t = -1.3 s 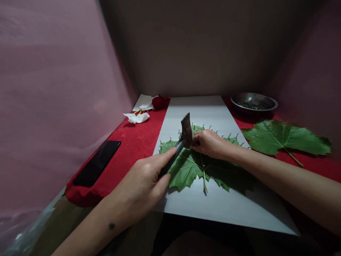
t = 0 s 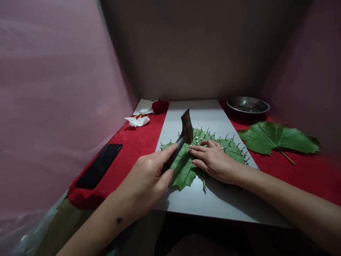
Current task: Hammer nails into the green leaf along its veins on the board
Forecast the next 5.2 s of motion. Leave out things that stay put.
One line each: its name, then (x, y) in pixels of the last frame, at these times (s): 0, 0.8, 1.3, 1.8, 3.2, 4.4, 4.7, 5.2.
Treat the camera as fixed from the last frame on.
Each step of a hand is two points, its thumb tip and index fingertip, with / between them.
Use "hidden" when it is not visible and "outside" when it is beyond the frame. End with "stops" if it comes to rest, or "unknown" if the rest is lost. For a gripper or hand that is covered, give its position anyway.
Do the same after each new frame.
hammer with dark handle: (167, 164) (170, 162) (166, 161) (167, 171) (177, 166) (172, 166) (160, 157) (175, 170)
left hand: (173, 167)/(179, 144) (176, 166)/(182, 145) (172, 166)/(177, 143) (174, 172)/(180, 147) (177, 169)/(182, 146) (177, 171)/(181, 148) (169, 166)/(173, 134) (177, 172)/(183, 148)
right hand: (193, 161)/(187, 153) (192, 160)/(188, 155) (192, 162)/(190, 156) (199, 163)/(195, 155) (243, 132)/(235, 133) (241, 132)/(233, 135) stops

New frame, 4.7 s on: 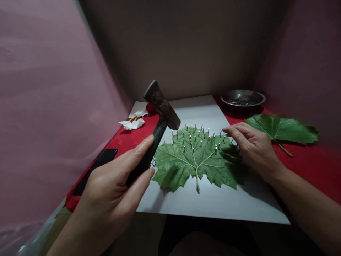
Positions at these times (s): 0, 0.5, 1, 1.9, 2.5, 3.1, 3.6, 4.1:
hammer with dark handle: (142, 163) (163, 173) (121, 155) (134, 163) (136, 162) stops
left hand: (153, 170)/(155, 137) (166, 175)/(171, 150) (134, 140)/(130, 124) (144, 144)/(143, 136) (145, 144)/(145, 136) (146, 144)/(145, 137) (145, 139)/(147, 139) (146, 144)/(146, 137)
right hand: (230, 129)/(223, 132) (230, 129)/(223, 132) (245, 101)/(241, 102) (239, 104)/(241, 102) (242, 97)/(244, 96) (243, 107)/(240, 102) (238, 118)/(236, 120) (235, 121)/(233, 122)

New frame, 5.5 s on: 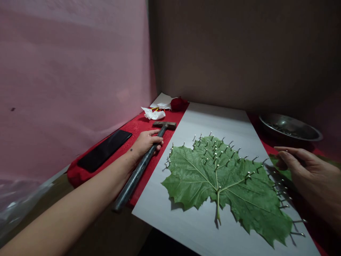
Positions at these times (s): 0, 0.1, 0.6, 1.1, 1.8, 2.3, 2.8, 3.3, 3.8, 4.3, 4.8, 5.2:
small metal nail: (286, 151) (284, 151) (280, 154) (282, 153) (279, 153) (279, 153) (280, 153) (278, 154) stops
right hand: (282, 155)/(275, 149) (279, 154)/(275, 150) (273, 158)/(276, 157) (280, 157)/(274, 151) (278, 158)/(272, 153) (279, 158)/(272, 151) (277, 157)/(271, 151) (274, 158)/(274, 156) (276, 158)/(273, 154) (276, 157)/(272, 153) (275, 158)/(273, 154) (271, 159)/(276, 158)

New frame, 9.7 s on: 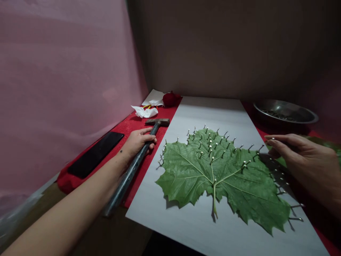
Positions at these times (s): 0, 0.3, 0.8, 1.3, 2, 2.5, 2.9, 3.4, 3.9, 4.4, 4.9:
small metal nail: (272, 139) (271, 140) (277, 139) (195, 137) (181, 142) stops
left hand: (157, 138)/(157, 129) (157, 138)/(157, 129) (156, 138)/(157, 129) (157, 132)/(159, 131) (158, 133)/(159, 133) (156, 138)/(157, 135) (156, 139)/(157, 135) (156, 138)/(158, 135) (156, 138)/(158, 134) (155, 138)/(153, 125) (153, 160)/(165, 135)
right hand: (271, 142)/(266, 139) (269, 143)/(266, 139) (274, 142)/(272, 138) (202, 134)/(202, 134) (187, 139)/(185, 142) stops

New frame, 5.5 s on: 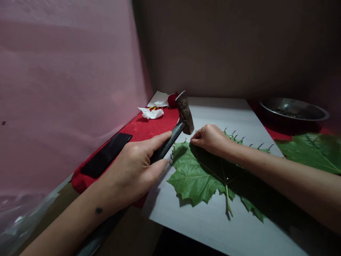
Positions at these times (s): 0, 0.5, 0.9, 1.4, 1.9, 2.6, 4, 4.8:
hammer with dark handle: (157, 156) (162, 159) (165, 161) (155, 159) (157, 163) (159, 161) (164, 160) (161, 164)
left hand: (169, 159)/(180, 131) (172, 160)/(184, 135) (170, 162)/(181, 139) (167, 161)/(176, 136) (168, 163)/(181, 140) (168, 163)/(180, 139) (175, 162)/(184, 141) (170, 165)/(180, 140)
right hand: (195, 142)/(192, 143) (195, 141)/(192, 142) (195, 142)/(192, 142) (197, 136)/(193, 137) (206, 151)/(196, 149) (197, 151)/(188, 146) (197, 152)/(188, 147) (196, 153)/(189, 148)

